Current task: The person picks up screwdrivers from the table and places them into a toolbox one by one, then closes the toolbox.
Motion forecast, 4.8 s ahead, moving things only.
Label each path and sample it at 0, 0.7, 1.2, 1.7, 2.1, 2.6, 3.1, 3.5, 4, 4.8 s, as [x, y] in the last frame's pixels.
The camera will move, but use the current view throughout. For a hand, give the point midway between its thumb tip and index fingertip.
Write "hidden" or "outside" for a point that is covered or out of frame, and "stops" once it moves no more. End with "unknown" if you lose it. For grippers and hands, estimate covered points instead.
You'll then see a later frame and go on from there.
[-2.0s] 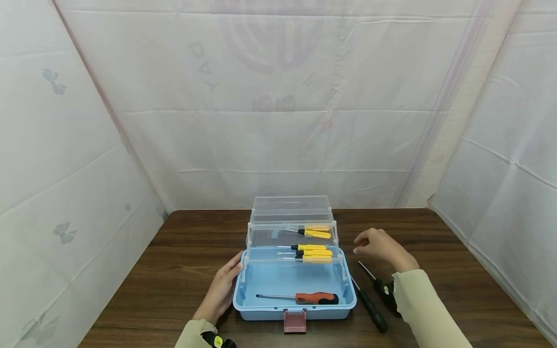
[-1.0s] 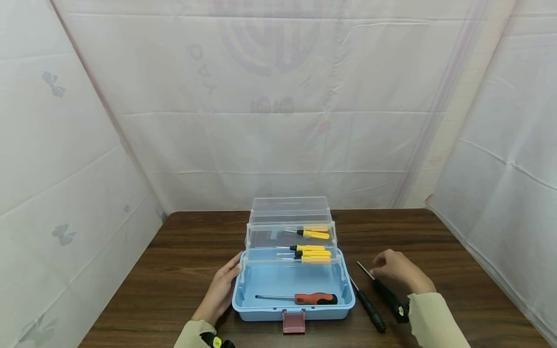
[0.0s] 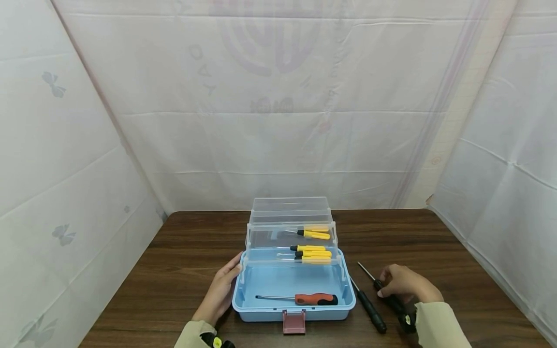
black-handled screwdriver: [379, 286] [379, 286] [379, 285] [377, 280] [375, 272] [373, 268] [369, 261] [368, 254] [368, 246] [357, 230]
right hand: [375, 290] [376, 292] [376, 291] [374, 286] [372, 280] [370, 275] [366, 269] [364, 262] [363, 254] [353, 236]

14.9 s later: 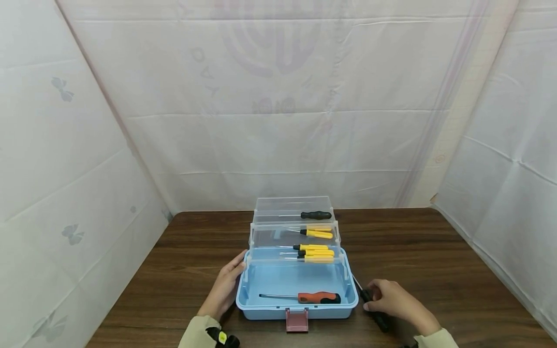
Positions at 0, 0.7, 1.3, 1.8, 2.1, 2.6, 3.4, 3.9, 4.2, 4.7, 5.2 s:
black-handled screwdriver: [367, 299] [368, 299] [368, 299] [368, 297] [369, 293] [370, 284] [369, 262] [366, 248] [363, 241] [353, 232] [343, 223]
right hand: [360, 301] [362, 305] [363, 306] [363, 304] [365, 300] [366, 291] [364, 269] [360, 255] [357, 249] [348, 239] [338, 226]

